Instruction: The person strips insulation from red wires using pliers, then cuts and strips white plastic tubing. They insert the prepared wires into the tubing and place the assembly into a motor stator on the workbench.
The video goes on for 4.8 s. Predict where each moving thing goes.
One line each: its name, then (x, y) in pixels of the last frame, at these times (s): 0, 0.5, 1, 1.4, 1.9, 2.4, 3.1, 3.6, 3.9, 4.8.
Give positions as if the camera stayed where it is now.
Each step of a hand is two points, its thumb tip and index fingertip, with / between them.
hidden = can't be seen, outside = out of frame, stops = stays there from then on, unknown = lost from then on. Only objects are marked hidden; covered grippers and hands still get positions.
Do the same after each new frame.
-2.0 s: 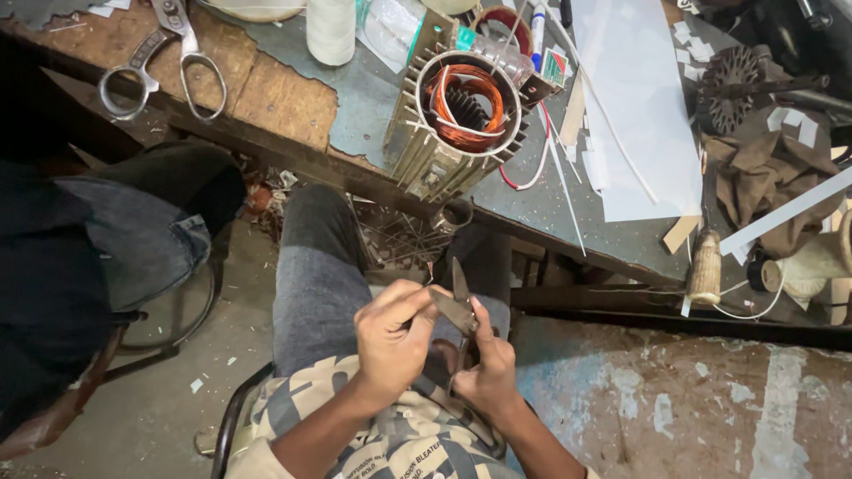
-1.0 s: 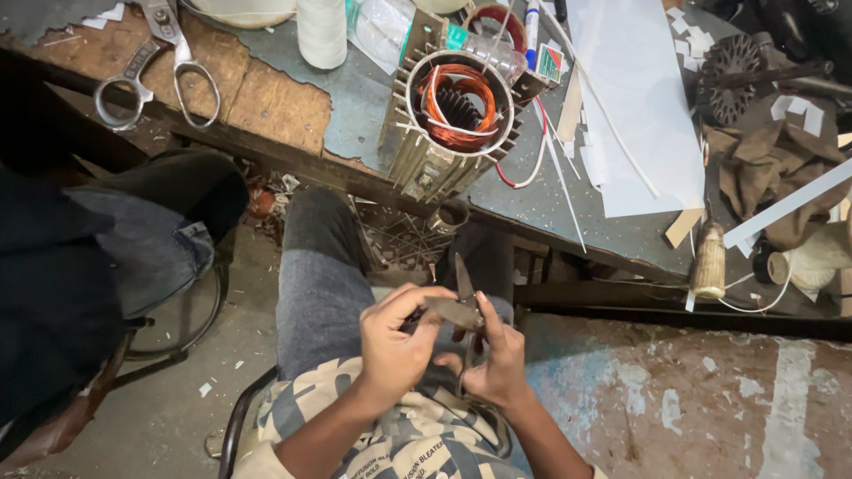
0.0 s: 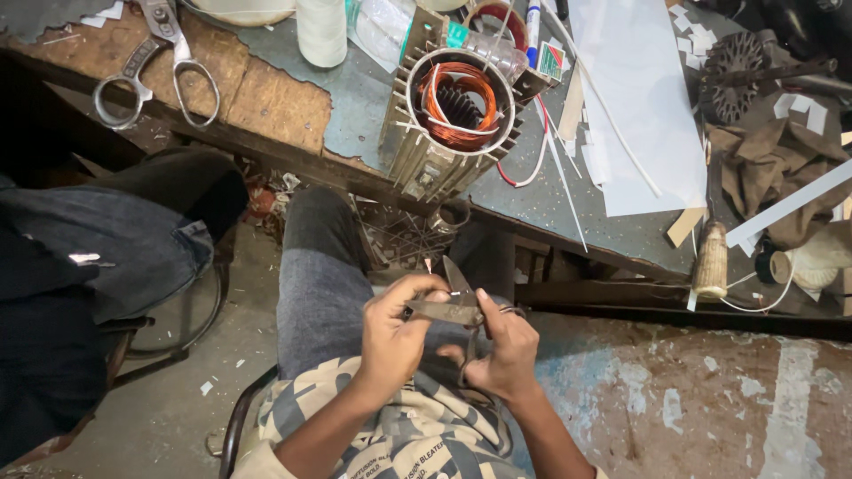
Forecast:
large dark metal scissors: (474, 317) (478, 323) (478, 317) (480, 314) (478, 316) (478, 316) (529, 309) (563, 306) (629, 203) (579, 84)
short black wire with stripped ends: (421, 298) (431, 288) (427, 289) (424, 298) (420, 309) (421, 307) (422, 303) (452, 282) (461, 272) (355, 302)
left hand: (441, 299)/(443, 289) (438, 311)/(449, 300) (439, 303)/(439, 304) (442, 298)/(441, 292) (436, 307)/(447, 289) (441, 300)/(448, 287) (446, 298)/(447, 288) (469, 276)/(465, 269) (483, 269)/(482, 263) (377, 298)/(377, 290)
right hand: (434, 352)/(483, 289) (460, 340)/(489, 295) (461, 330)/(490, 291) (467, 328)/(489, 286) (439, 345)/(486, 286) (451, 338)/(484, 285) (485, 328)/(529, 275) (514, 327)/(559, 269) (580, 248)/(632, 197) (553, 129)/(543, 82)

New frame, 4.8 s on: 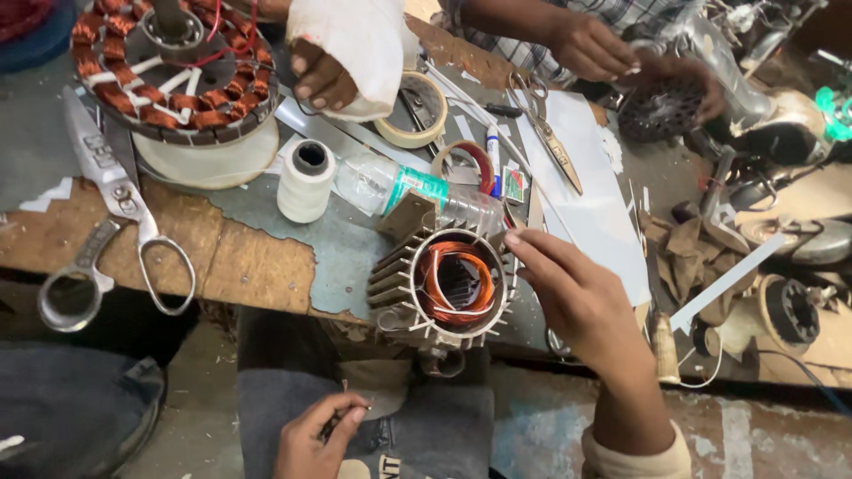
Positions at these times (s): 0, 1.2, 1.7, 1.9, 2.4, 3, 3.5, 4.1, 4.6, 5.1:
short black wire with stripped ends: (333, 422) (322, 423) (343, 409) (417, 386) (452, 298) (497, 321) hidden hidden hidden hidden
red lead wire with white sleeve: (514, 273) (514, 273) (514, 273) (514, 273) (499, 304) stops
left hand: (355, 413)/(354, 403) (348, 417)/(351, 407) (371, 409)/(368, 402) (430, 392)/(432, 384) (475, 299)/(471, 289) (497, 330)/(492, 314) (467, 348)/(497, 321) stops
right hand: (531, 276)/(523, 244) (471, 448)/(455, 417) (581, 343)/(472, 376) (453, 366)/(435, 357) (518, 306)/(516, 292) (533, 320)/(552, 314) (505, 314)/(518, 305) (488, 334)/(499, 321) (485, 361)/(501, 352) (513, 354)/(528, 346)

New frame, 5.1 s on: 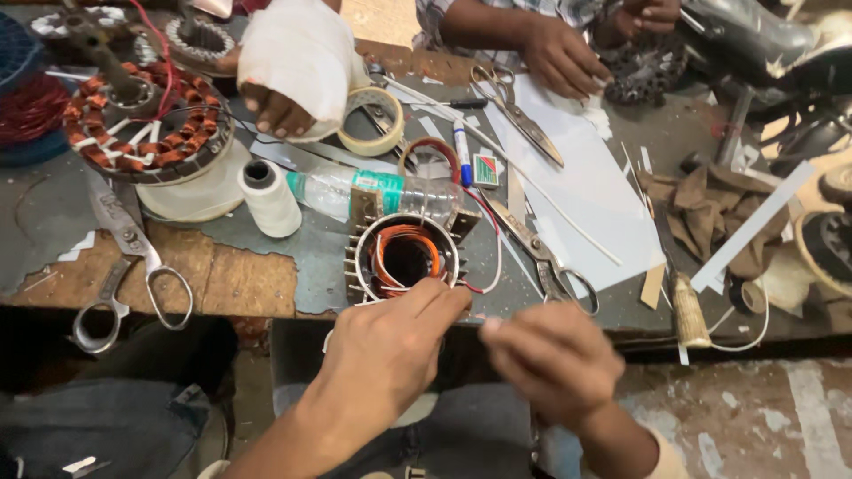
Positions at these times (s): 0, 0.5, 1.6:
right hand: (492, 328)/(499, 315) (489, 296)/(496, 282) (479, 301)/(487, 288)

